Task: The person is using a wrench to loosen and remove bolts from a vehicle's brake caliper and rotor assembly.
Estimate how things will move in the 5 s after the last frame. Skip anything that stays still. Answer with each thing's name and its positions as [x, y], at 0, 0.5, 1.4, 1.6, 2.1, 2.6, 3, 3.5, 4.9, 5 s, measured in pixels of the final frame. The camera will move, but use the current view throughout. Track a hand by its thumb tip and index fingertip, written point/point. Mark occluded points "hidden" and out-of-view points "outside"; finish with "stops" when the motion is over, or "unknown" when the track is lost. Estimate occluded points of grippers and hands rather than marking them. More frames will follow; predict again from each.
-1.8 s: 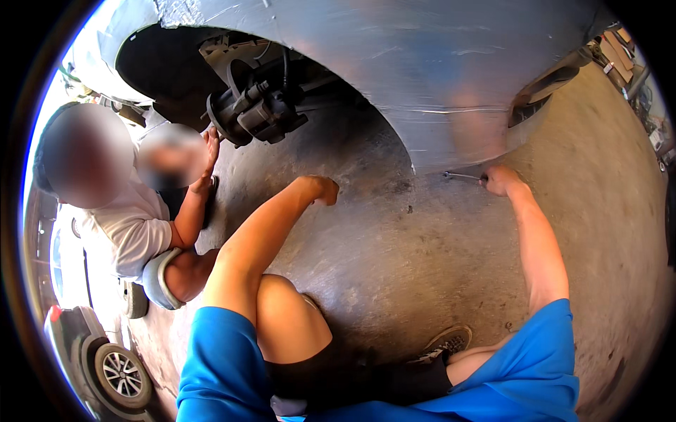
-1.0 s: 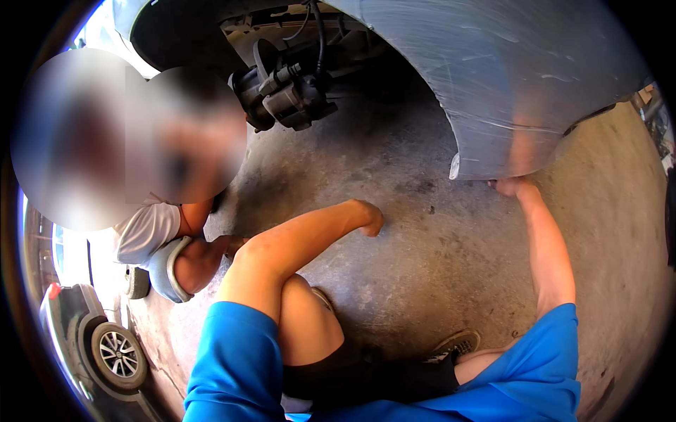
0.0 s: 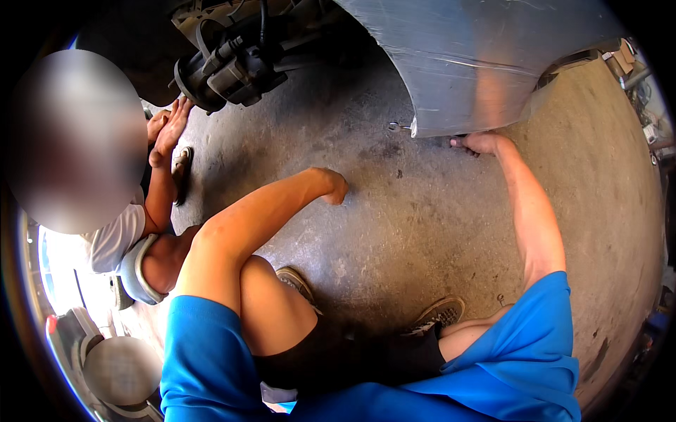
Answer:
long silver combination wrench: [428, 134] [436, 153] [439, 150] [440, 143] [464, 147] [447, 137] [473, 146] [452, 148] [448, 152] [447, 152]
left hand: [334, 197]/[331, 196] [326, 189]/[321, 187] [312, 191]/[311, 190] [325, 189]/[320, 190] [340, 194]/[336, 193] stops
right hand: [456, 145]/[461, 143] [464, 156]/[462, 154] [466, 154]/[465, 152] [468, 150]/[467, 145] [476, 159]/[477, 152] [463, 145]/[463, 134] [485, 158]/[485, 154] [474, 157]/[472, 153] [471, 158]/[466, 154] [471, 159]/[467, 154]

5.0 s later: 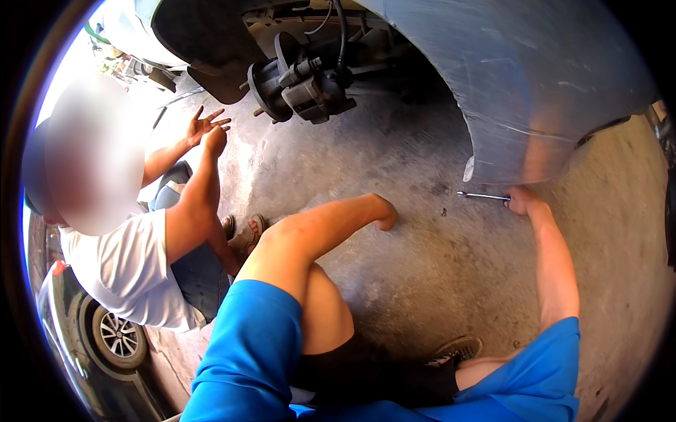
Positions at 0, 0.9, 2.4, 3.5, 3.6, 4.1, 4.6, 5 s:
long silver combination wrench: [487, 196] [488, 196] [454, 182] [391, 102] [387, 96] [384, 77] [363, 64] [359, 67]
right hand: [508, 205]/[505, 200] [507, 202]/[505, 197] [472, 189]/[477, 185] [400, 125]/[405, 137] [397, 121]/[403, 133] [390, 94]/[393, 105] [372, 83]/[379, 86] [369, 88]/[374, 90]

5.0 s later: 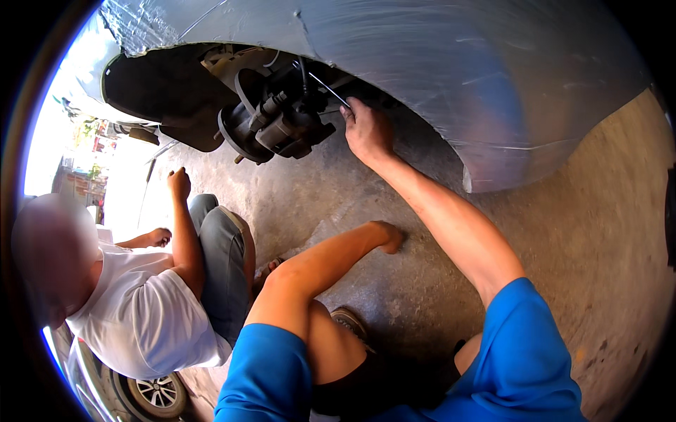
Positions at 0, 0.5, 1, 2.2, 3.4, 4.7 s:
long silver combination wrench: [328, 89] [332, 118] hidden [330, 115] [429, 187] [549, 315]
left hand: [389, 247]/[388, 246] [374, 248]/[371, 244] [374, 250]/[378, 243] [374, 249]/[370, 245] [382, 239]/[374, 234] [389, 208]/[382, 209]
right hand: [344, 108]/[350, 108] [354, 118]/[360, 115] [352, 101]/[350, 96] [333, 113]/[341, 114] [437, 171]/[433, 177] [545, 338]/[553, 334]

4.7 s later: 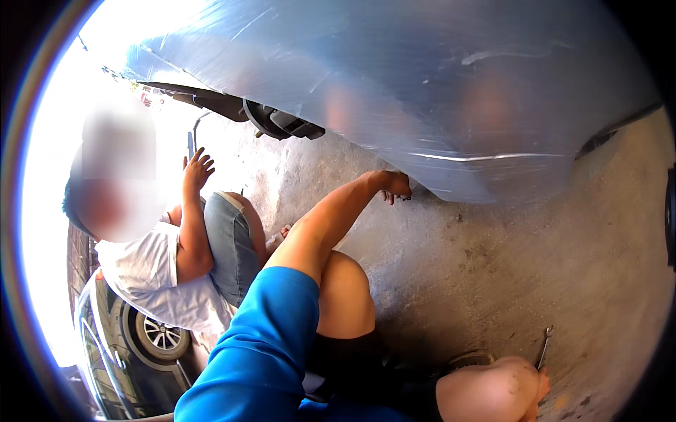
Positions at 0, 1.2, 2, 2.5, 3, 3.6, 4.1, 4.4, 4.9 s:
long silver combination wrench: [543, 352] [501, 320] outside hidden hidden hidden hidden hidden hidden
small dark bolts: [396, 196] [398, 322] hidden hidden hidden hidden hidden hidden hidden
left hand: [408, 198]/[402, 198] [405, 321]/[402, 324] unknown
right hand: [532, 374]/[540, 374] [489, 349]/[500, 350] outside unknown

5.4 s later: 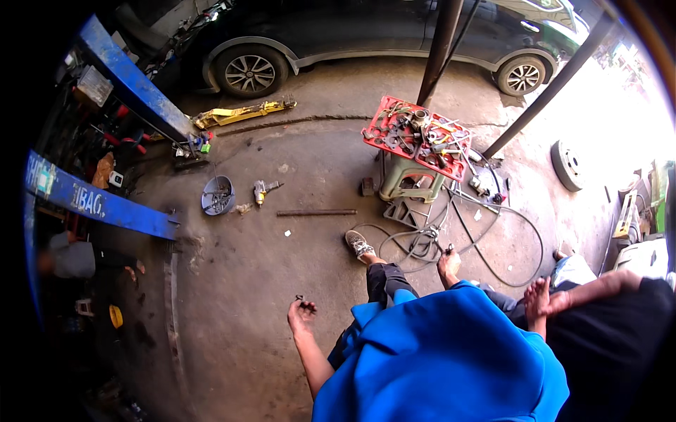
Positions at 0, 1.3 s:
long silver combination wrench: [439, 250] [426, 148]
small dark bolts: [301, 300] [251, 241]
left hand: [297, 300]/[302, 302] [248, 242]/[252, 244]
right hand: [448, 250]/[450, 254] [411, 154]/[422, 153]

